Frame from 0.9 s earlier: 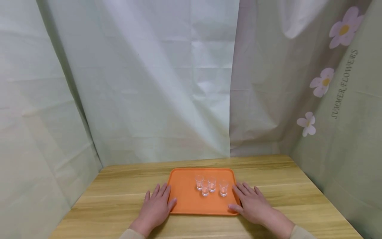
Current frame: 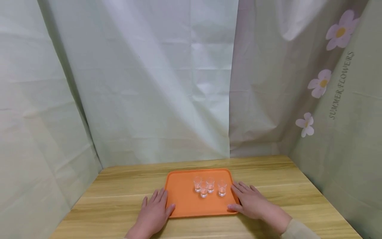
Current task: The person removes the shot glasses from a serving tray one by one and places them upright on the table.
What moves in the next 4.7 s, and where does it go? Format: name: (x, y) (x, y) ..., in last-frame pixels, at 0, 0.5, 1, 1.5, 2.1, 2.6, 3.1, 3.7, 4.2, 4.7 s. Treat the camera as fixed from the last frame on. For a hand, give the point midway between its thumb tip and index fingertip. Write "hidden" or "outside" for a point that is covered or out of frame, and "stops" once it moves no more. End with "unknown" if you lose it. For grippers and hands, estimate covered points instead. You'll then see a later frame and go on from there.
clear shot glass: (222, 189) (222, 189) (222, 189) (222, 189) (222, 189) (222, 189) (219, 190) (220, 192) (227, 185) (238, 178)
left hand: (164, 199) (162, 201) (161, 202) (158, 197) (155, 197) stops

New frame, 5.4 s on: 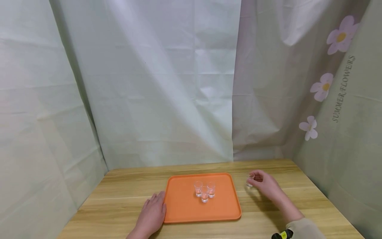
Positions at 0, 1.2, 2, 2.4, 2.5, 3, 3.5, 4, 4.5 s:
right hand: (242, 179) (244, 178) (232, 170) (217, 175) (214, 177) (207, 183) (203, 187) (203, 191) (204, 190)

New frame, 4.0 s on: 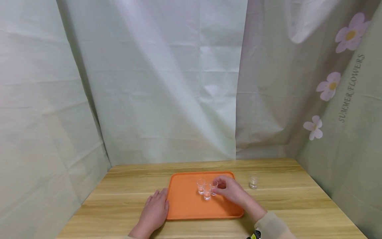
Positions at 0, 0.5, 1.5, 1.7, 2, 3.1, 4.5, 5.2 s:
clear shot glass: (214, 189) (215, 188) (238, 187) (246, 188) (254, 189) (268, 182) stops
right hand: (206, 189) (206, 188) (229, 185) (236, 186) (244, 186) (260, 181) (259, 178) (245, 169)

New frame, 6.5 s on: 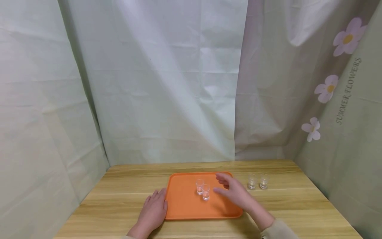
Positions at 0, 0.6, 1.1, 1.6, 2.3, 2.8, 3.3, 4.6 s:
clear shot glass: (206, 193) (206, 193) (206, 193) (206, 193) (206, 192) (207, 193) (208, 194) (240, 191)
right hand: (208, 182) (203, 187) (200, 190) (199, 193) (199, 194) (199, 194) (201, 193) (233, 191)

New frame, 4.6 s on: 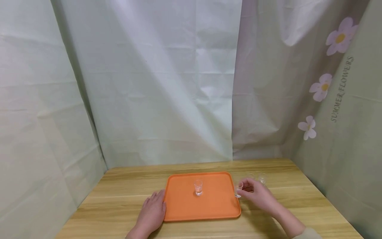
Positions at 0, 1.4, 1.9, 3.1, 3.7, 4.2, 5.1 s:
clear shot glass: (238, 191) (255, 192) (256, 192) hidden (255, 193) stops
right hand: (232, 191) (249, 193) (250, 193) (222, 179) (203, 183) (195, 183) (190, 188)

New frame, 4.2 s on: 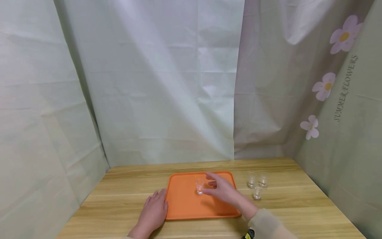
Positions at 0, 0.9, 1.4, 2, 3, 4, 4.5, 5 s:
clear shot glass: (200, 187) (201, 187) (200, 187) (202, 188) (220, 185) (239, 181) (253, 178) (265, 179)
right hand: (197, 183) (192, 187) (192, 188) (194, 187) (211, 184) (230, 179) (243, 177) (256, 177)

